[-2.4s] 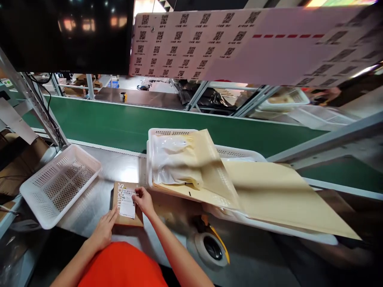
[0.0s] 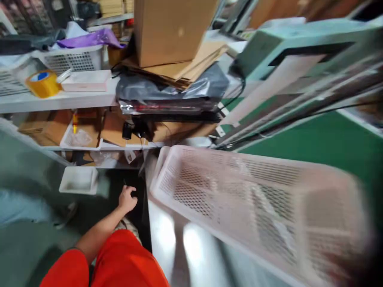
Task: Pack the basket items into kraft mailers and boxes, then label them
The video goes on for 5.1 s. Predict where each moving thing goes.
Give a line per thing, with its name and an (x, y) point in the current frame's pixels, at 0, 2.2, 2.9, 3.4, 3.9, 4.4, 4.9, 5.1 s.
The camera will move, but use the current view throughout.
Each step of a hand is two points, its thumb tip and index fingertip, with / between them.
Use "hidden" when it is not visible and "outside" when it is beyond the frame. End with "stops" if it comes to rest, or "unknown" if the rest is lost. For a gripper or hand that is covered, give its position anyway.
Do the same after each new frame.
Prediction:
small kraft beauty box: hidden (207, 183) outside outside outside outside outside outside
left hand: (131, 198)/(134, 191) (206, 171)/(204, 167) outside outside outside outside outside outside

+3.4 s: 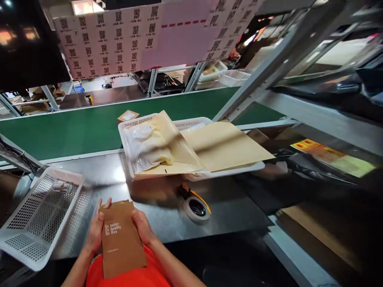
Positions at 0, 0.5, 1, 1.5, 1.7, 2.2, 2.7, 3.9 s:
small kraft beauty box: (121, 238) (125, 244) (116, 219) (122, 220) (121, 224) (112, 229) (109, 227) (110, 230)
yellow tape dispenser with tape roll: (196, 205) (196, 205) (196, 205) (151, 215) (131, 220) (129, 220) (127, 221) (124, 223)
left hand: (104, 213)/(113, 207) (108, 207)/(111, 202) (109, 222)/(113, 216) (115, 219)/(117, 214) (114, 220)/(118, 218) (102, 209)/(111, 214) (101, 207)/(110, 216) (98, 212)/(100, 221)
right hand: (134, 211)/(122, 209) (130, 205)/(123, 204) (158, 215)/(154, 206) unknown

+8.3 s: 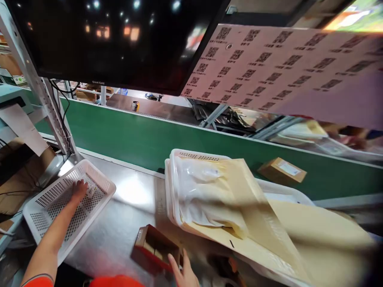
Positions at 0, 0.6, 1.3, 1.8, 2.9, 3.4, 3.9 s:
small kraft beauty box: (157, 250) (157, 243) (155, 252) (157, 247) (163, 255) (158, 261) (154, 257)
yellow tape dispenser with tape roll: (227, 273) (227, 273) (227, 273) (227, 273) (227, 273) outside (164, 258)
small white-capped cosmetic bottle: (86, 189) (157, 243) (152, 257) (155, 249) hidden hidden hidden
left hand: (86, 187)/(88, 187) (149, 230)/(149, 222) (143, 236)/(143, 228) (142, 234)/(144, 229) (154, 245)/(159, 234) (149, 249)/(155, 247) (152, 243)/(150, 242)
right hand: (172, 251)/(174, 242) (162, 253)/(156, 233) (164, 258)/(159, 253) (166, 258)/(158, 251) (167, 262)/(169, 253) outside (180, 279)/(165, 251)

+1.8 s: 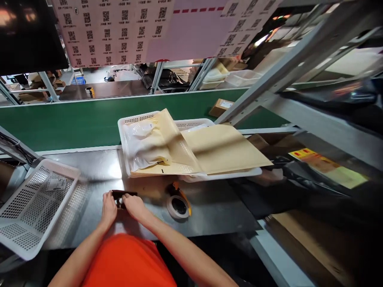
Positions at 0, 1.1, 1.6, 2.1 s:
small kraft beauty box: (123, 200) (129, 204) (126, 209) (119, 207)
yellow tape dispenser with tape roll: (178, 203) (178, 203) (176, 206) (128, 205)
left hand: (110, 197)/(114, 193) (122, 200)/(125, 191) (117, 205)/(123, 202) (115, 199)/(115, 199)
right hand: (128, 204)/(124, 203) (132, 206)/(133, 200) (183, 206)/(182, 204) (140, 212)/(127, 199)

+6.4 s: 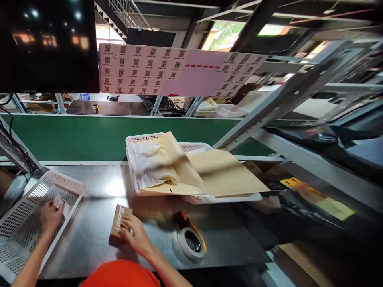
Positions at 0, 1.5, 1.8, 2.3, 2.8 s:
right hand: (123, 229)/(119, 220) (130, 236)/(126, 237) (129, 237)/(126, 239) (140, 254)/(137, 258) unknown

